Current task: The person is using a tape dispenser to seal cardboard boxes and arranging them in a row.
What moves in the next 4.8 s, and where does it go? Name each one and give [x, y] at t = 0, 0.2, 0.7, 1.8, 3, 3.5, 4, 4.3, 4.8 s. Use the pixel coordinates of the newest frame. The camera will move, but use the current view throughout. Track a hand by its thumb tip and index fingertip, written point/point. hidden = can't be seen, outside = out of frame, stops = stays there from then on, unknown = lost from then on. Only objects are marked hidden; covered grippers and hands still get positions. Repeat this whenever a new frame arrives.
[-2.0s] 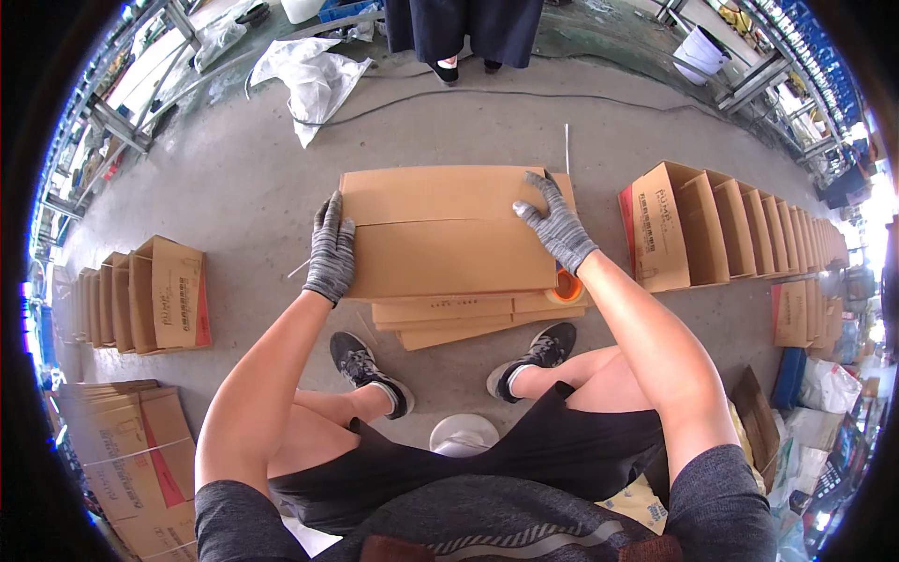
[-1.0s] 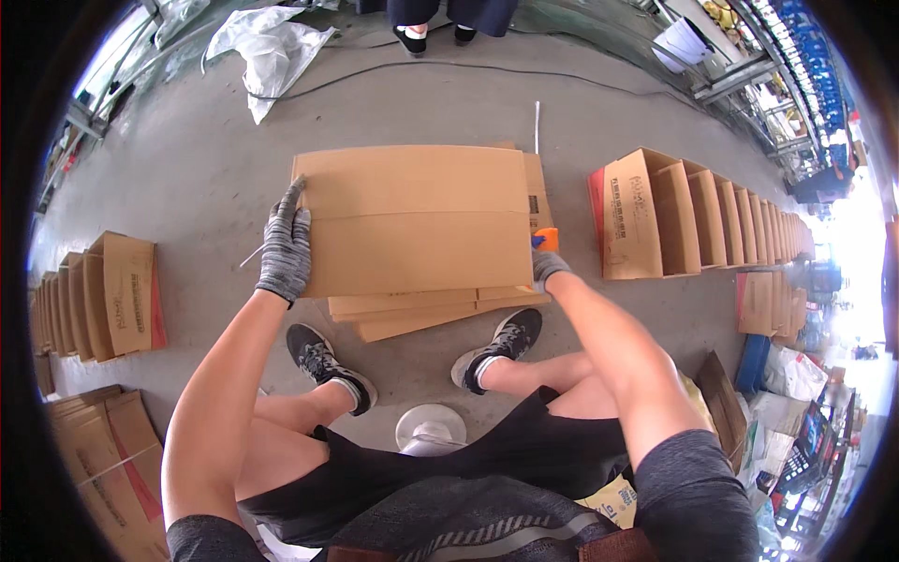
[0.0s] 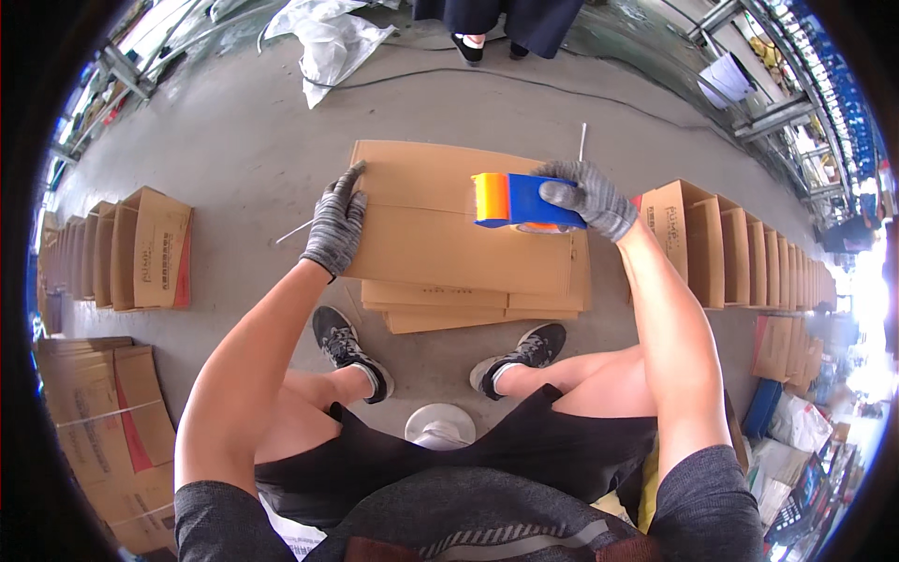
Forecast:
brown cardboard box with red stripe: [457, 215] [455, 215] [455, 215] [455, 222] [472, 218] [454, 220] [473, 218] [458, 213] [694, 207]
blue and orange tape dispenser: [527, 202] [531, 205] [531, 205] [479, 202] [579, 229] [570, 242] [560, 254] [555, 261] [555, 261]
left hand: [359, 197]/[362, 165] [371, 175]/[367, 152] [472, 194]/[484, 208] [375, 179]/[380, 165] [385, 201]/[374, 169] [383, 210]/[364, 172] [373, 183]/[357, 182] [341, 158]/[347, 182] [553, 155]/[549, 138]
right hand: [544, 193]/[532, 189] [549, 206]/[535, 190] [549, 204]/[534, 190] [479, 207]/[497, 190] [563, 235]/[567, 232] [552, 162]/[558, 169] [537, 190]/[558, 160] [583, 182]/[572, 177] [690, 318]/[713, 301]

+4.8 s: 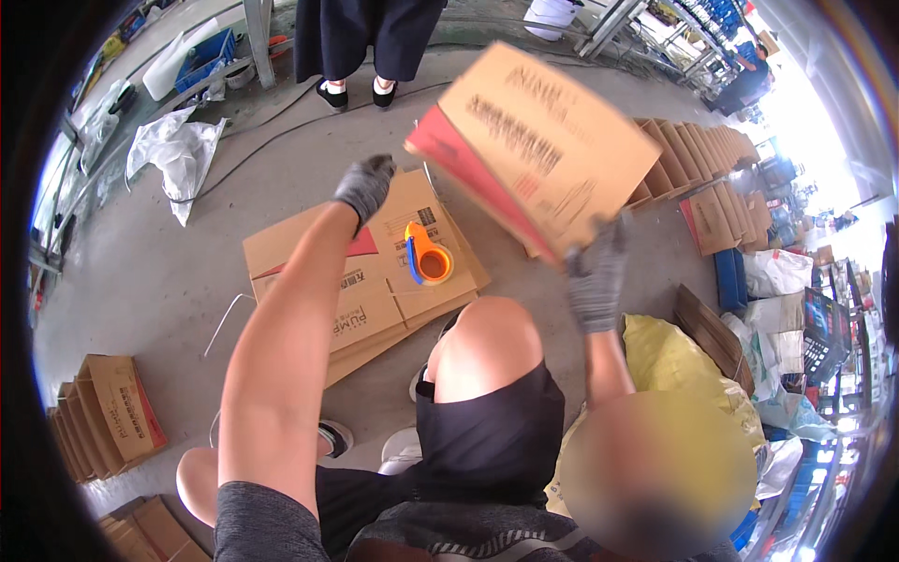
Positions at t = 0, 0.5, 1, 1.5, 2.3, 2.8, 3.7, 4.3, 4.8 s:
brown cardboard box with red stripe: [534, 148] [543, 213] [542, 208] [580, 195] [596, 194] stops
blue and orange tape dispenser: [427, 257] [427, 257] [427, 257] [427, 257] [454, 251] [465, 250] [450, 273] stops
brown cardboard box with red stripe: [358, 274] [358, 274] [358, 274] [358, 274] [378, 267] [371, 262] [309, 238] [302, 211] [347, 241]
row of open cardboard boxes: [688, 155] [688, 155] [653, 139] [638, 132] [689, 162] stops
left hand: [391, 170]/[387, 157] [322, 283]/[321, 269] [316, 313]/[317, 288] [316, 320]/[315, 302] [294, 311]/[288, 304] [287, 286]/[286, 281] [185, 295]/[183, 288] [187, 292]/[186, 282] [268, 322]/[257, 277]
right hand: [577, 248]/[595, 221] [498, 240]/[498, 234] [500, 240]/[499, 236] [528, 225]/[522, 219] [453, 284]/[444, 264] [458, 275]/[455, 267] [435, 183]/[425, 141] [408, 192]/[393, 180] [400, 237]/[398, 204]

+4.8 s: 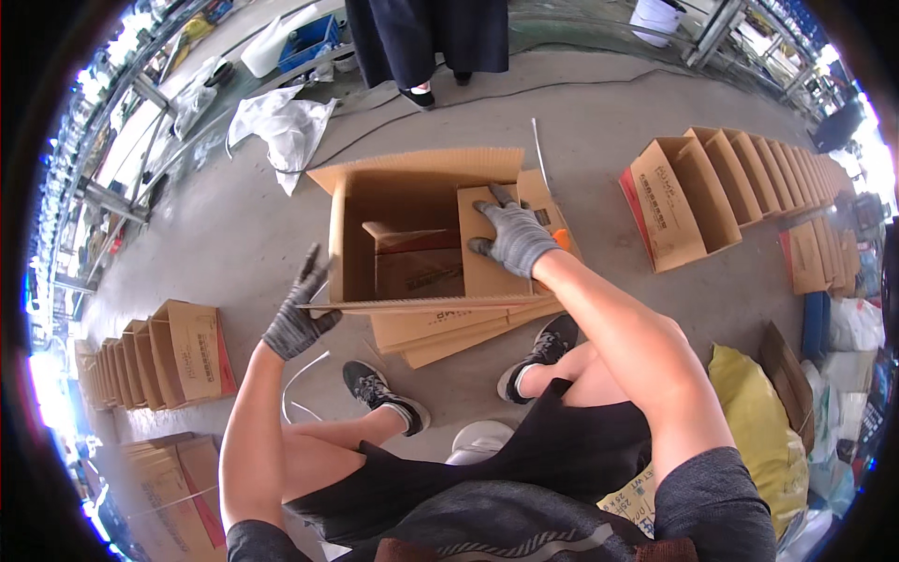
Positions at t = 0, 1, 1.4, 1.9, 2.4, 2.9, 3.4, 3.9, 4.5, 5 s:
blue and orange tape dispenser: [562, 240] [562, 240] [562, 240] [562, 252] [475, 182] [454, 244] [450, 242] [413, 249] [405, 252] [597, 207]
brown cardboard box with red stripe: [428, 236] [421, 263] [426, 264] [425, 264] [421, 265] [414, 266] [403, 269] [403, 269] [406, 267] [423, 263]
left hand: [340, 311]/[331, 266] [334, 272]/[323, 252] [337, 274]/[334, 253] [332, 273]/[335, 255] [331, 275]/[335, 255] [334, 269]/[337, 252] [412, 248]/[434, 252] [297, 279]/[307, 279] [336, 255]/[346, 246] [336, 256]/[346, 246]
right hand: [482, 234]/[482, 200] [481, 216]/[489, 190] [484, 217]/[493, 185] [533, 270]/[533, 259] [506, 156]/[501, 147] [473, 234]/[486, 229] [474, 231]/[490, 229] [437, 248]/[465, 234] [428, 250]/[459, 236] [607, 207]/[619, 200]

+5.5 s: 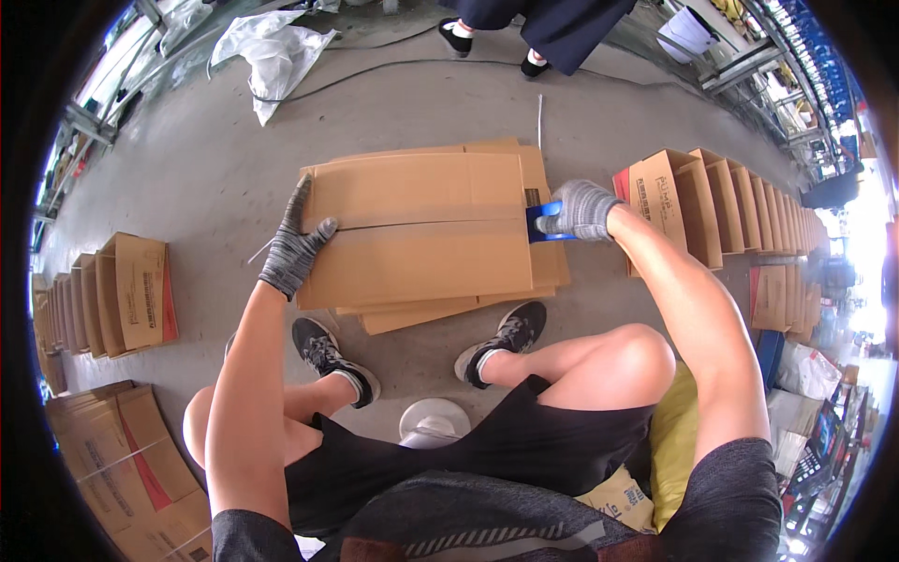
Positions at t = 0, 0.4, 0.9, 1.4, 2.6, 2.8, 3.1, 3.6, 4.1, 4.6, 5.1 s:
blue and orange tape dispenser: [549, 222] [541, 225] [599, 231] hidden [541, 244] [541, 244] [541, 244] [541, 244] [538, 237] [548, 252] [541, 274]
brown cardboard box with red stripe: [417, 228] [418, 229] [468, 205] [406, 228] [670, 170] [637, 222] [632, 212] stops
brown cardboard box with red stripe: [442, 301] [442, 301] [442, 301] [442, 301] [442, 301] [442, 301] [442, 301] [442, 301] [438, 226] [377, 169] [356, 172]
left hand: [336, 222]/[311, 180] [339, 223]/[313, 179] [356, 215]/[325, 170] [350, 216]/[301, 181] [545, 142]/[544, 106] [507, 208]/[503, 180] [368, 244]/[367, 218] [328, 251]/[324, 239] [330, 244]/[328, 234] [250, 178]/[251, 166] [214, 207]/[215, 190]
right hand: [546, 228]/[572, 220] [542, 240]/[558, 233] [543, 229]/[547, 232] [356, 189]/[369, 150] [701, 290]/[729, 273] [610, 323]/[619, 309] [607, 264]/[616, 245] [630, 245]/[627, 227] [522, 269]/[526, 257] [523, 260]/[526, 255] [508, 146]/[509, 88]

